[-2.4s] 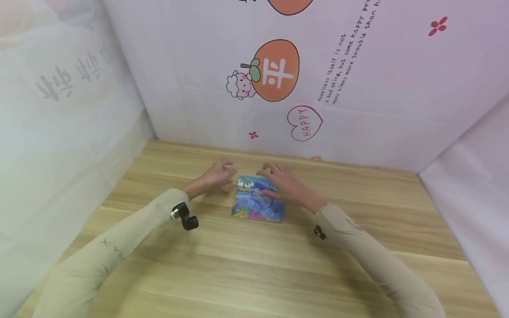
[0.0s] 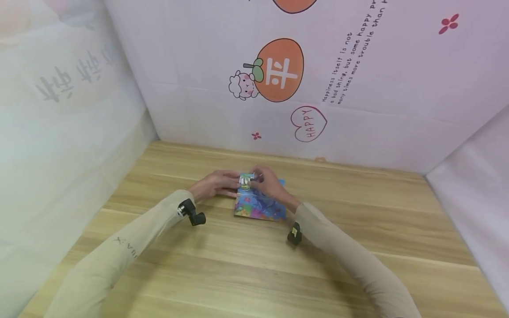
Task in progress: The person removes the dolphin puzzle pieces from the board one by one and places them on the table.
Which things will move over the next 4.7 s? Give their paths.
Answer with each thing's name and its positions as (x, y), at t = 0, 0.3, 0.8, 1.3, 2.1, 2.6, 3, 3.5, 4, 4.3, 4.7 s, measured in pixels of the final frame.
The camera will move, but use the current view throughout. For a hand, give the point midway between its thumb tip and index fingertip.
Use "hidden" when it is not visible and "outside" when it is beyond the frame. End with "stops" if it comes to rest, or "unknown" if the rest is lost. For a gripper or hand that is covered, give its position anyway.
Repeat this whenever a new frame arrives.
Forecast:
palm tree puzzle piece: (247, 179) (248, 177) (265, 173) (286, 172) (298, 183) stops
right hand: (254, 179) (256, 174) (275, 168) (296, 168) (308, 181) (307, 181) (307, 176) (291, 178) (279, 184) (269, 182) (265, 181)

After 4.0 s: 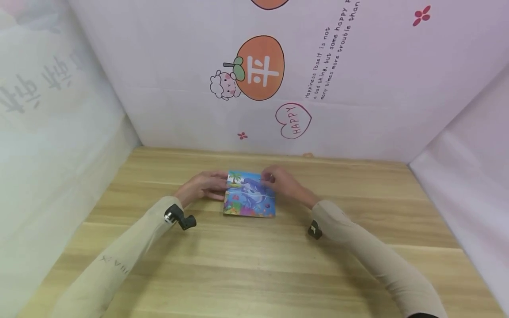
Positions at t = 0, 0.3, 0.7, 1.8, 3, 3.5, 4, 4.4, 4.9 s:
dolphin head puzzle piece: (251, 179) (251, 179) (250, 178) (250, 179) (265, 175) (290, 172) (305, 176) (307, 180) (301, 180)
right hand: (266, 183) (257, 182) (253, 181) (254, 180) (277, 169) (301, 169) (315, 173) (320, 177) (314, 179)

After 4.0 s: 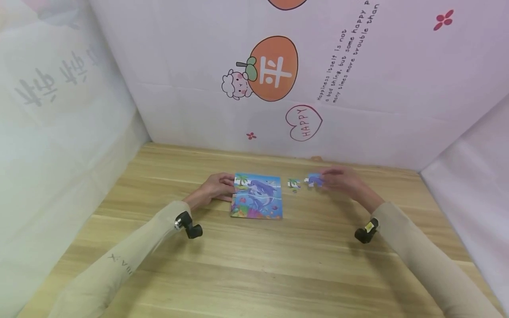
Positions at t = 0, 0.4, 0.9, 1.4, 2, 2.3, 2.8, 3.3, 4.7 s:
right hand: (324, 176) (328, 181) (323, 182) (322, 183) (322, 179) (319, 176) (309, 173) (291, 178) (278, 190)

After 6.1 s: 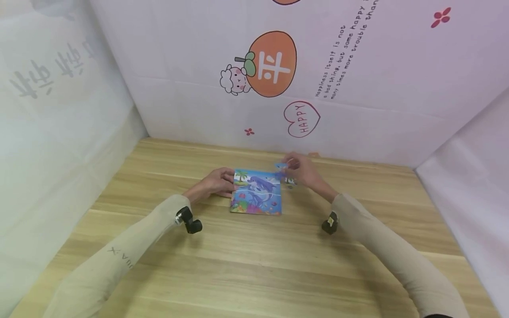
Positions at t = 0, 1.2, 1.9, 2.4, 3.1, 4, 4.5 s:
blue corner puzzle piece: (282, 167) (331, 180) (329, 185) stops
right hand: (288, 167) (339, 176) (338, 182) (338, 181) unknown

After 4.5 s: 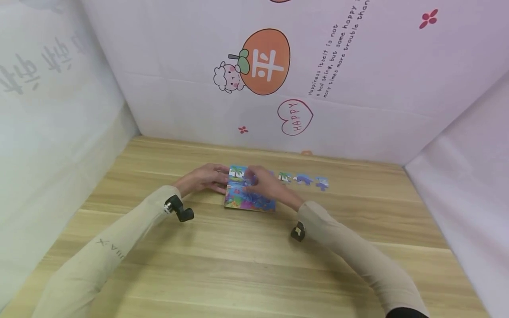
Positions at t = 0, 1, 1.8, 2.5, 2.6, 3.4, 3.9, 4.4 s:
blue water edge puzzle piece: (235, 187) (234, 188) (235, 187) (237, 187) (237, 187) (264, 177) (281, 185) (287, 193)
right hand: (248, 184) (242, 188) (245, 185) (247, 186) (248, 186) (275, 174) (294, 181) (299, 190)

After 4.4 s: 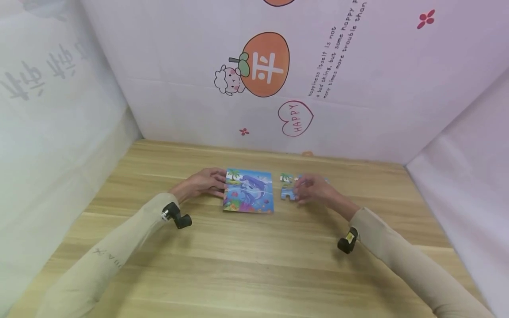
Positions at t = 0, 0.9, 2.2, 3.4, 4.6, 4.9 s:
right hand: (300, 191) (296, 189) (276, 178) (251, 188) (255, 183) (259, 180)

